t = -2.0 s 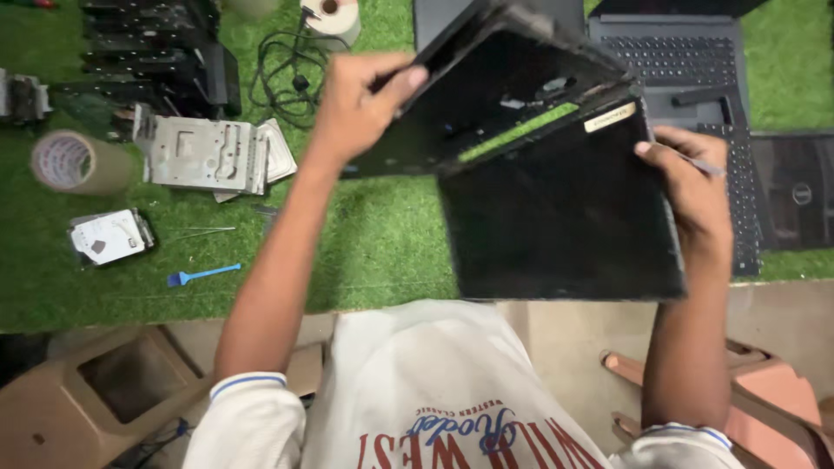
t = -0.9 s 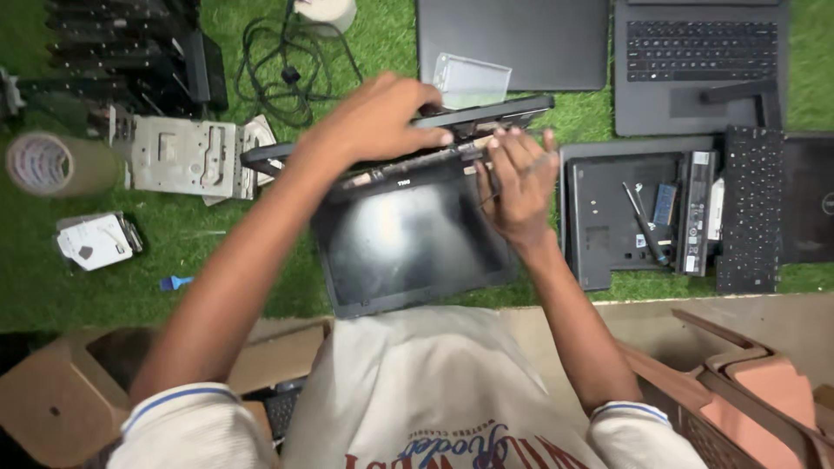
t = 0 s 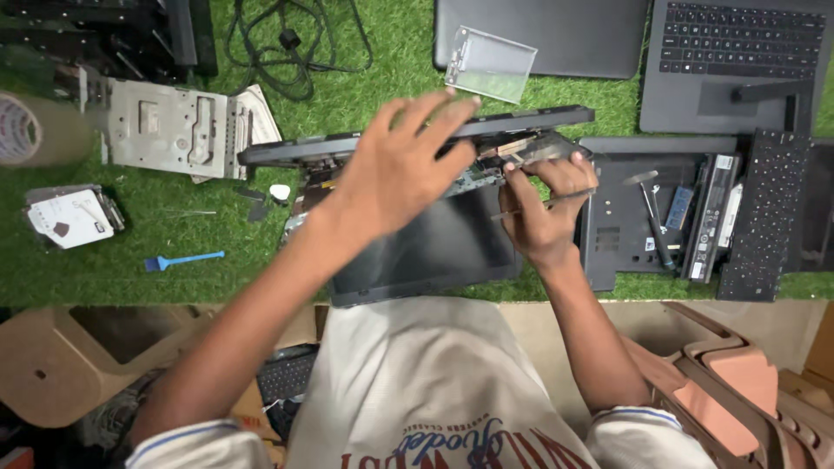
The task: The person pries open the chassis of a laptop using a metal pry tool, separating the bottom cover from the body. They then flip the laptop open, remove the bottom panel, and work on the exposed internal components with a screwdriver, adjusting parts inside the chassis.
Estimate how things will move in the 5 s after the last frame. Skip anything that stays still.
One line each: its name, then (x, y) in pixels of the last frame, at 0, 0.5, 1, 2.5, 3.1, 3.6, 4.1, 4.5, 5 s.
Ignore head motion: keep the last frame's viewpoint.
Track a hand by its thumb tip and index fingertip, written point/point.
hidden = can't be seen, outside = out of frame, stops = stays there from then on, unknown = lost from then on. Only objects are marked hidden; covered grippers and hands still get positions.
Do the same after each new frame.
partly disassembled black laptop: (420, 185) (407, 180) (402, 167) (404, 167) (396, 161) (403, 158) (405, 177) (395, 182) (391, 175)
thin metal pry tool: (550, 202) (647, 181) (677, 155) (626, 128) (620, 63) (619, 90) (617, 134) (594, 144) (604, 75)
left hand: (451, 160)/(455, 144) (439, 183)/(441, 131) (435, 165)/(435, 123) (442, 160)/(441, 121) (430, 151)/(435, 112) (437, 148)/(440, 100) (437, 166)/(444, 111) (425, 178)/(433, 122) (422, 170)/(430, 119)
right hand: (513, 183)/(509, 170) (657, 175)/(642, 148) (661, 137)/(650, 148) (604, 117)/(597, 116) (597, 58)/(599, 83) (626, 72)/(621, 87) (616, 129)/(614, 125) (581, 135)/(582, 137) (585, 72)/(588, 84)

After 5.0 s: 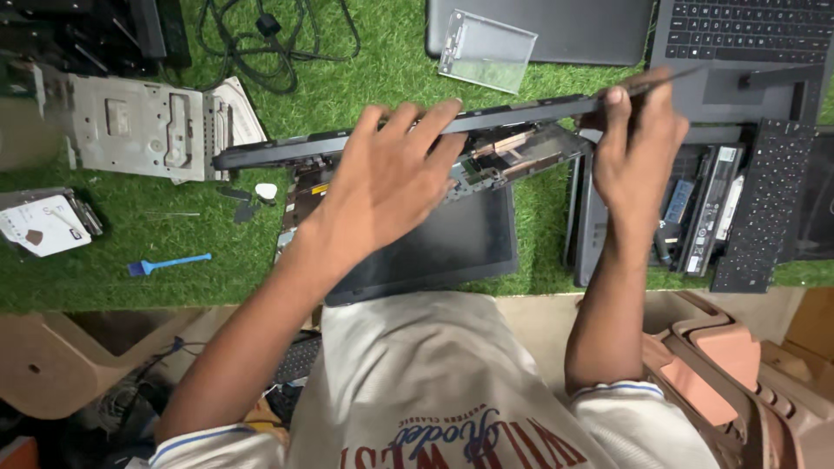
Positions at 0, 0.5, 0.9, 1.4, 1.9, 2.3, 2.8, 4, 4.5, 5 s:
partly disassembled black laptop: (410, 191) (412, 182) (409, 187) (407, 192) (401, 173) (392, 175) (396, 178) (396, 177) (393, 193) (407, 210)
thin metal pry tool: (639, 87) (632, 54) (636, 117) (631, 113) (651, 152) (643, 166) (654, 166) (655, 160) (623, 150) (629, 151)
left hand: (443, 186)/(452, 135) (442, 174)/(454, 125) (440, 181)/(451, 131) (437, 175)/(445, 134) (454, 194)/(447, 154) (462, 220)/(450, 188) (463, 219)/(456, 186) (463, 218)/(456, 182) (455, 225)/(451, 180) (472, 238)/(465, 187)
right hand: (618, 84)/(620, 96) (620, 54)/(623, 60) (622, 102)/(614, 112) (620, 105)/(616, 110) (624, 141)/(625, 142) (614, 155)/(617, 154) (624, 155)/(628, 155) (626, 147)/(627, 151) (616, 142)/(615, 143) (625, 146)/(622, 143)

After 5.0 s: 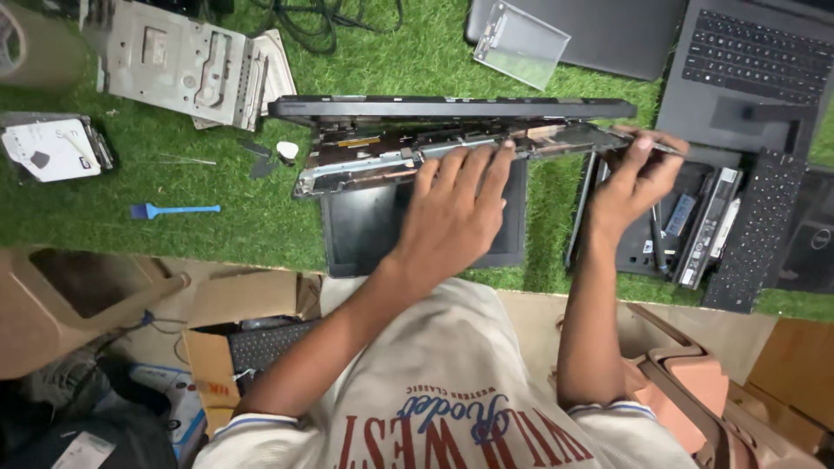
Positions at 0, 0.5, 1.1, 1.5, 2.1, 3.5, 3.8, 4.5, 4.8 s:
thin metal pry tool: (652, 145) (662, 158) (667, 165) (661, 142) (669, 169) (666, 160) (651, 157) (666, 135) (664, 157)
left hand: (499, 204)/(503, 147) (504, 195)/(507, 150) (511, 220)/(500, 173) (511, 220)/(498, 174) (510, 202)/(499, 173) stops
right hand: (649, 138)/(645, 137) (664, 150)/(661, 147) (651, 151)/(650, 150) (649, 130)/(647, 133) (664, 161)/(661, 157) (656, 149)/(654, 149) (639, 143)/(638, 142) (652, 127)/(648, 126) (650, 147)/(656, 147)

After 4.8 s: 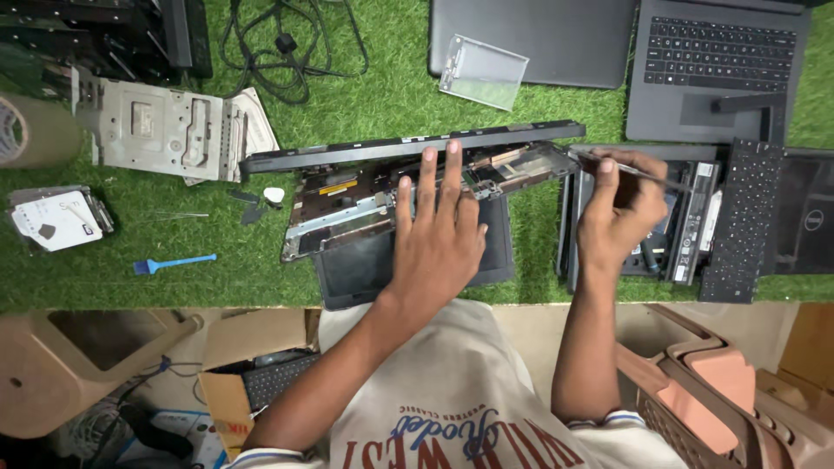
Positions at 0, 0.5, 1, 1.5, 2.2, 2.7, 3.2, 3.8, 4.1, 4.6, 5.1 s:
partly disassembled black laptop: (417, 205) (415, 205) (414, 202) (415, 200) (414, 179) (487, 198) (548, 198) (488, 214) (478, 216) (475, 229) (478, 221)
thin metal pry tool: (625, 168) (607, 165) (606, 126) (621, 142) (607, 189) (690, 253) (735, 272) (644, 303) (637, 303) (630, 303) (623, 301)
left hand: (483, 229)/(467, 197) (483, 229)/(466, 197) (483, 223)/(467, 198) (471, 197)/(464, 199) (465, 161)/(458, 155) (489, 189)/(486, 177) (401, 180)/(396, 162) (350, 218)/(315, 198) (341, 236)/(299, 208) (258, 242)/(294, 236) (310, 223)/(317, 210)
right hand: (611, 159)/(617, 159) (594, 156)/(597, 156) (591, 124)/(601, 123) (602, 136)/(604, 137) (611, 186)/(608, 185) (705, 259)/(696, 258) (755, 287)/(736, 292) (654, 303)/(656, 295) (644, 294)/(647, 288) (633, 292)/(645, 289) (622, 293)/(629, 293)

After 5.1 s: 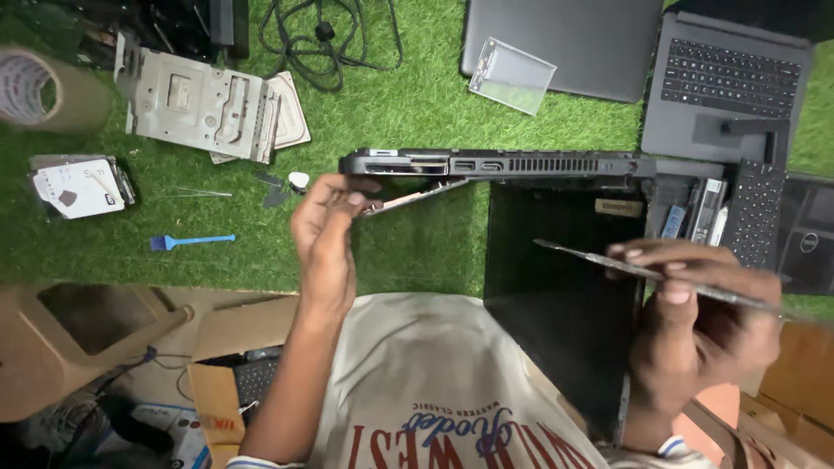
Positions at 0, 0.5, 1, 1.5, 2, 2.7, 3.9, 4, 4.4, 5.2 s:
partly disassembled black laptop: (521, 208) (526, 203) (521, 201) (489, 171) (480, 174) (492, 182) (510, 208) (514, 212) (521, 214) (530, 218)
thin metal pry tool: (678, 283) (658, 235) (653, 249) (664, 280) (670, 305) (688, 268) (672, 260) (671, 254) (660, 259) (702, 136)
left hand: (356, 200)/(364, 189) (345, 189)/(362, 181) (382, 214)/(370, 198) (382, 205)/(376, 191) (393, 218)/(373, 200) (395, 226)/(378, 203) (389, 218)/(380, 184) (388, 216)/(381, 183) (389, 209)/(384, 183) (370, 174)/(381, 184)
right hand: (681, 273)/(681, 277) (664, 224)/(675, 219) (642, 250)/(651, 234) (710, 294)/(679, 264) (764, 331)/(704, 307) (716, 289)/(680, 268) (667, 252)/(702, 245) (660, 241)/(703, 241) (634, 233)/(668, 245) (642, 137)/(670, 149)

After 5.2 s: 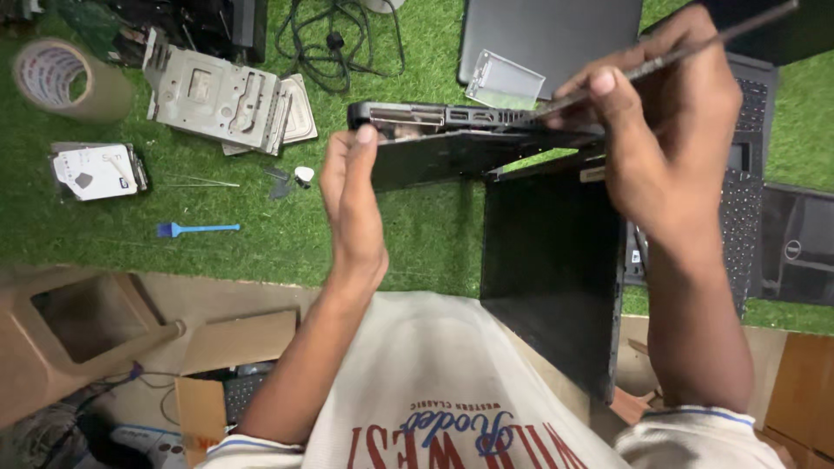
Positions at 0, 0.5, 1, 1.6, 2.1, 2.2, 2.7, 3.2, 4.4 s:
thin metal pry tool: (658, 63) (638, 92) (648, 154) (617, 140) (621, 68) (623, 64) (626, 76) (608, 44) (607, 264)
left hand: (365, 135)/(376, 149) (385, 136)/(381, 138) (392, 144)/(383, 142) (395, 148)/(384, 143) (395, 148)/(384, 142) (395, 146)/(384, 141) (393, 143)/(383, 135) (395, 141)/(384, 134) (387, 146)/(377, 133)
right hand: (607, 69)/(633, 80) (612, 83)/(633, 82) (609, 136)/(636, 138) (573, 125)/(592, 133) (580, 67)/(608, 83) (580, 66)/(605, 76) (587, 70)/(600, 77) (564, 42)/(573, 67) (598, 257)/(592, 256)

